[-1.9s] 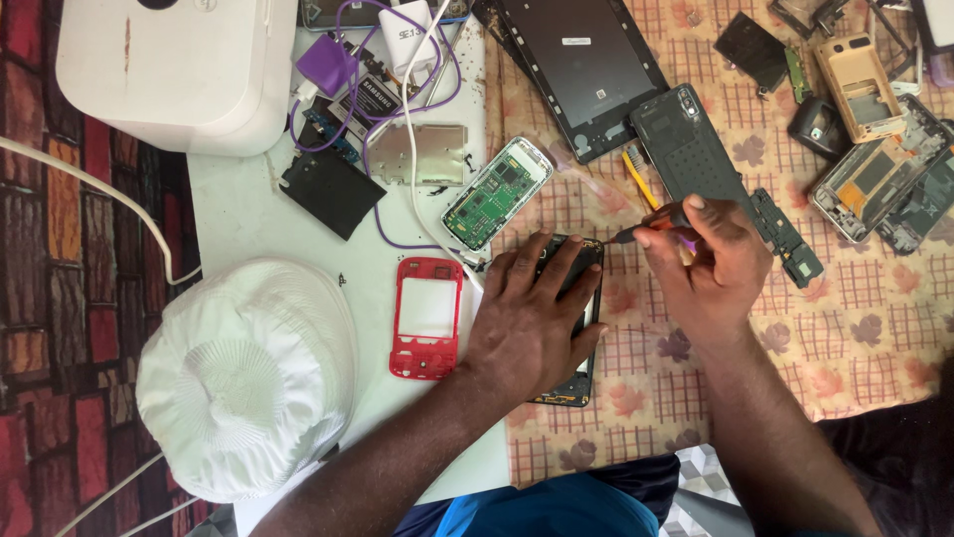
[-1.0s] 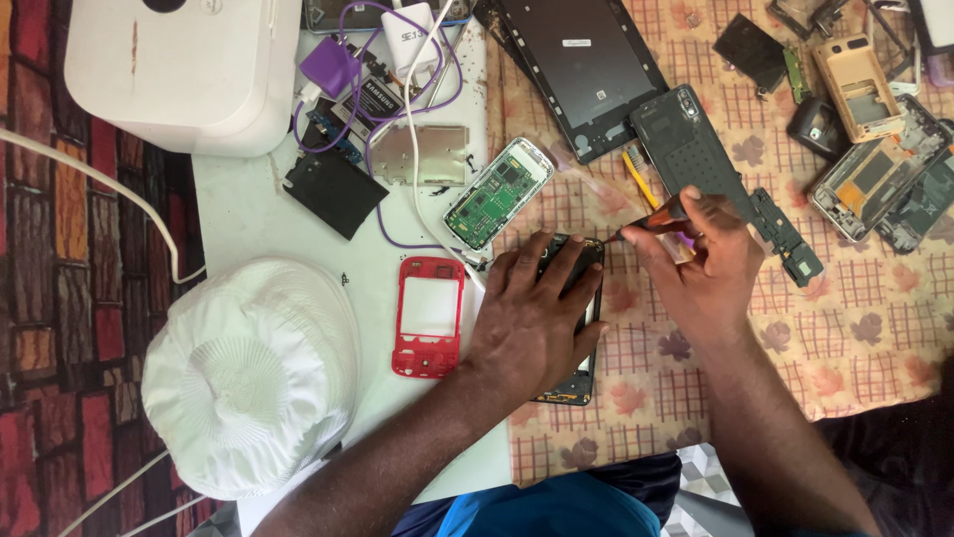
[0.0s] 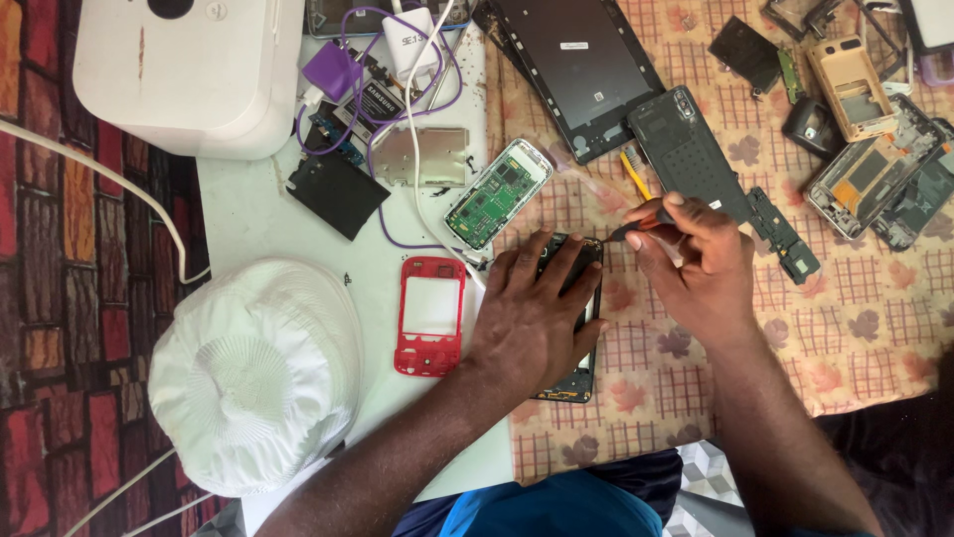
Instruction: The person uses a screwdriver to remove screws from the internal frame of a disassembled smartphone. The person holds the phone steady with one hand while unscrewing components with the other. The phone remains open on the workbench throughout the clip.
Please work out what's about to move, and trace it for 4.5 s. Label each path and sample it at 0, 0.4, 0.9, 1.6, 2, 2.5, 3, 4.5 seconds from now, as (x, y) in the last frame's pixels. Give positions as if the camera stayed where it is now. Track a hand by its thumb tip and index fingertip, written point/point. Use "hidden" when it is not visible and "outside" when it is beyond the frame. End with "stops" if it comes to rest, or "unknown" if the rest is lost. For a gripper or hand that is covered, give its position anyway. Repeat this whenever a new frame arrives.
right hand: (633, 242)/(669, 202) (638, 233)/(692, 194) (629, 235)/(691, 187) (631, 240)/(671, 198) (637, 238)/(677, 198) (631, 240)/(680, 192) stops

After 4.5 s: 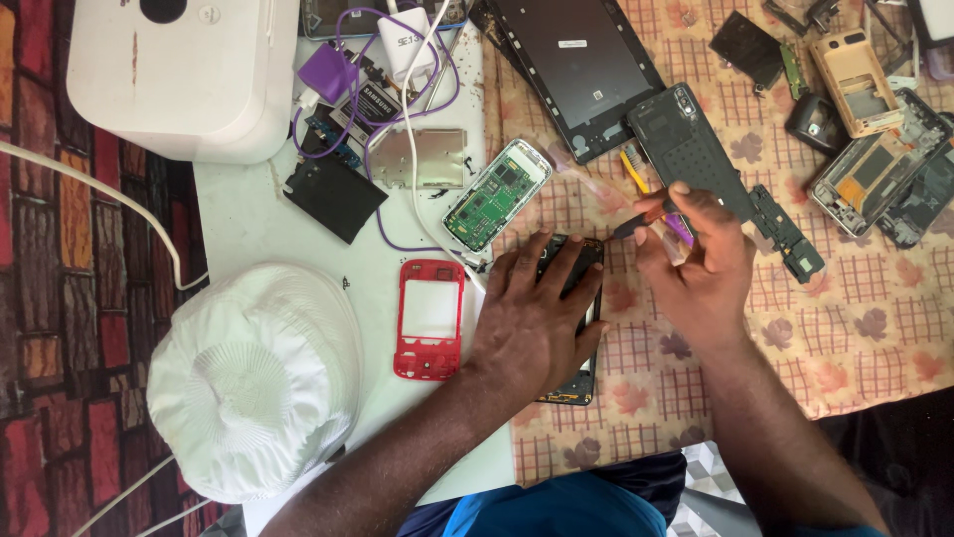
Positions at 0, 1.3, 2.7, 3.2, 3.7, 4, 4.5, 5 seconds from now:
orange and black screwdriver: (642, 219) (645, 219) (632, 245) (672, 225) (626, 239) (606, 236) stops
right hand: (636, 233)/(672, 186) (633, 231)/(676, 183) (612, 253)/(628, 245) (631, 225)/(643, 233) (610, 249)/(627, 244) (610, 253)/(615, 234) (608, 262)/(617, 243) (614, 256)/(626, 240)

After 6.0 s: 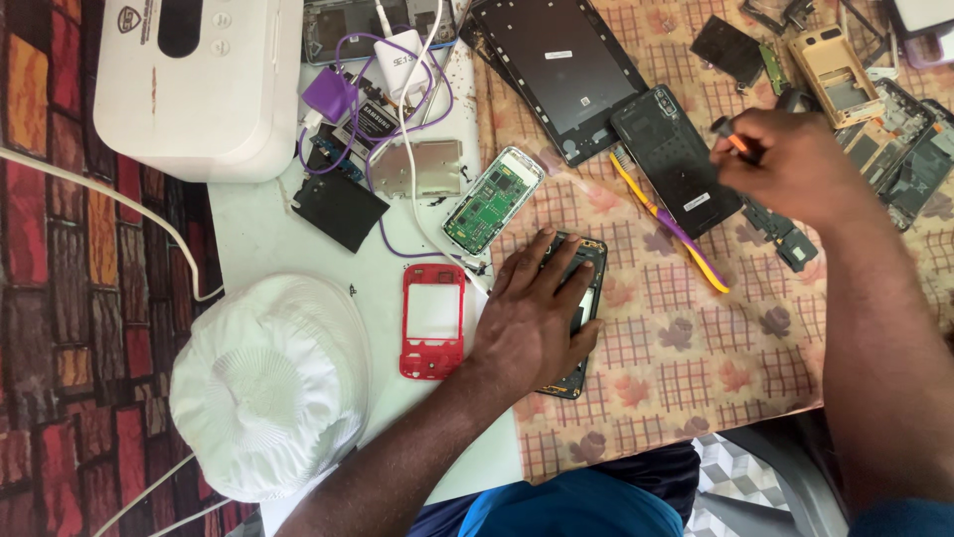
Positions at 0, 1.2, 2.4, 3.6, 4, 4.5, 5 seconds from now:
orange and black screwdriver: (741, 146) (622, 200) (596, 206) (575, 204) (577, 194) (585, 191) (589, 191)
right hand: (723, 162)/(724, 152) (621, 199)/(640, 158) (600, 203)/(608, 170) (571, 218)/(578, 173) (576, 213)/(594, 162) (576, 219)/(612, 163) (583, 202)/(619, 156)

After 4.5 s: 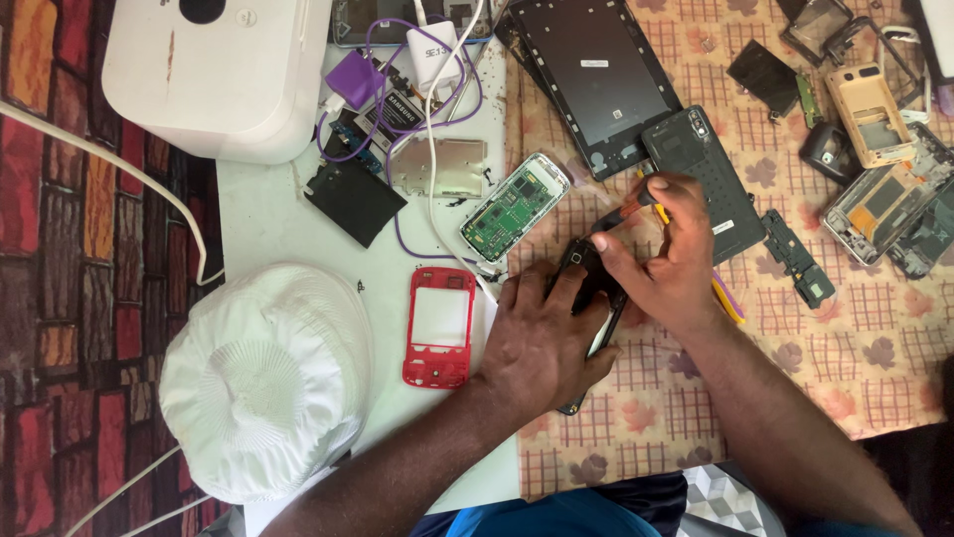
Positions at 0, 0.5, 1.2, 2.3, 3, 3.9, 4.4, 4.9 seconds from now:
right hand: (604, 240)/(654, 189) (614, 223)/(663, 183) (604, 230)/(650, 189) (610, 226)/(649, 180) (613, 227)/(654, 181) (623, 231)/(669, 187) (629, 234)/(682, 190) (621, 235)/(668, 193)

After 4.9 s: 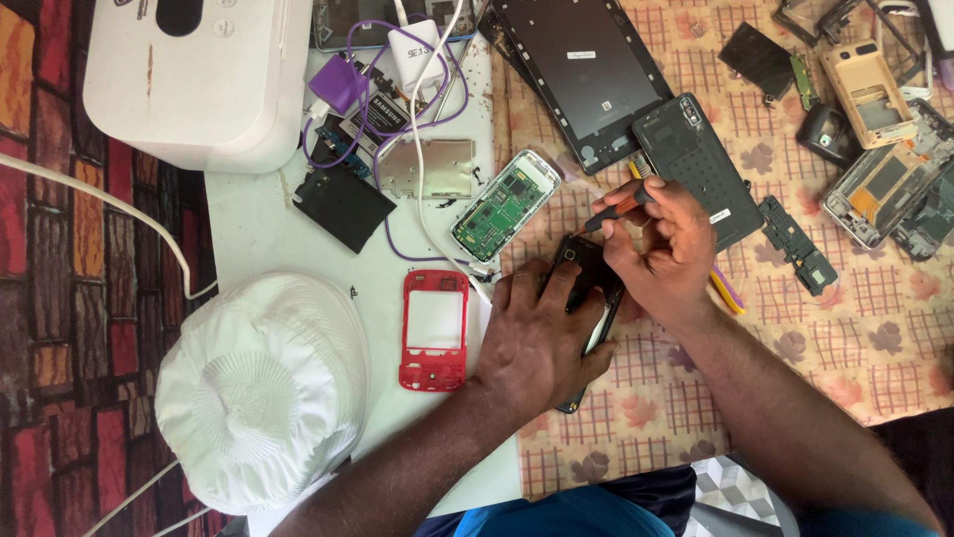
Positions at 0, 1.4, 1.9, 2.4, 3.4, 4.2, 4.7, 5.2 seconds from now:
orange and black screwdriver: (614, 210) (633, 208) (596, 235) (586, 235) (587, 227) (587, 234) (756, 160) (751, 158)
right hand: (607, 229)/(648, 184) (633, 221)/(682, 183) (574, 243)/(599, 238) (578, 249)/(582, 229) (589, 241)/(601, 232) (587, 241)/(598, 231) (731, 179)/(746, 175) (721, 178)/(730, 172)

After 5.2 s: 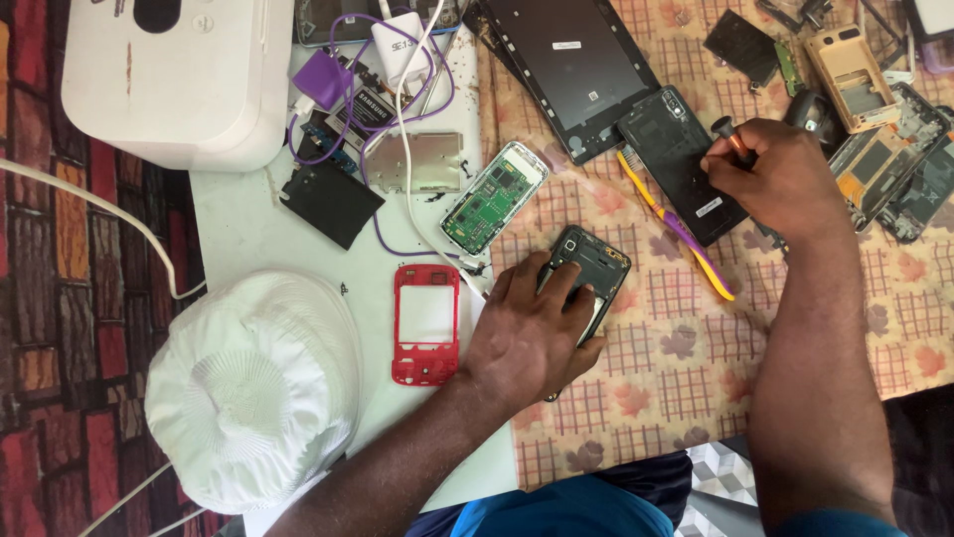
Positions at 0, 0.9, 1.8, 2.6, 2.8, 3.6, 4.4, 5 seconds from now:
opened black smartphone: (566, 313) (565, 313) (561, 292) (534, 257) (544, 272) (563, 278) (546, 282) (546, 280)
orange and black screwdriver: (739, 146) (747, 140) (648, 193) (761, 142) (749, 152) (722, 173) (673, 251) (660, 253)
left hand: (597, 345)/(582, 293) (595, 344)/(581, 294) (578, 333)/(573, 267) (537, 267)/(538, 209) (551, 278)/(543, 210) (569, 280)/(552, 221) (555, 253)/(550, 236) (558, 267)/(545, 239)
right hand: (710, 167)/(719, 161) (712, 155)/(736, 163) (655, 195)/(650, 169) (801, 120)/(778, 133) (785, 131)/(763, 141) (721, 165)/(726, 148) (665, 260)/(707, 230) (648, 258)/(690, 233)

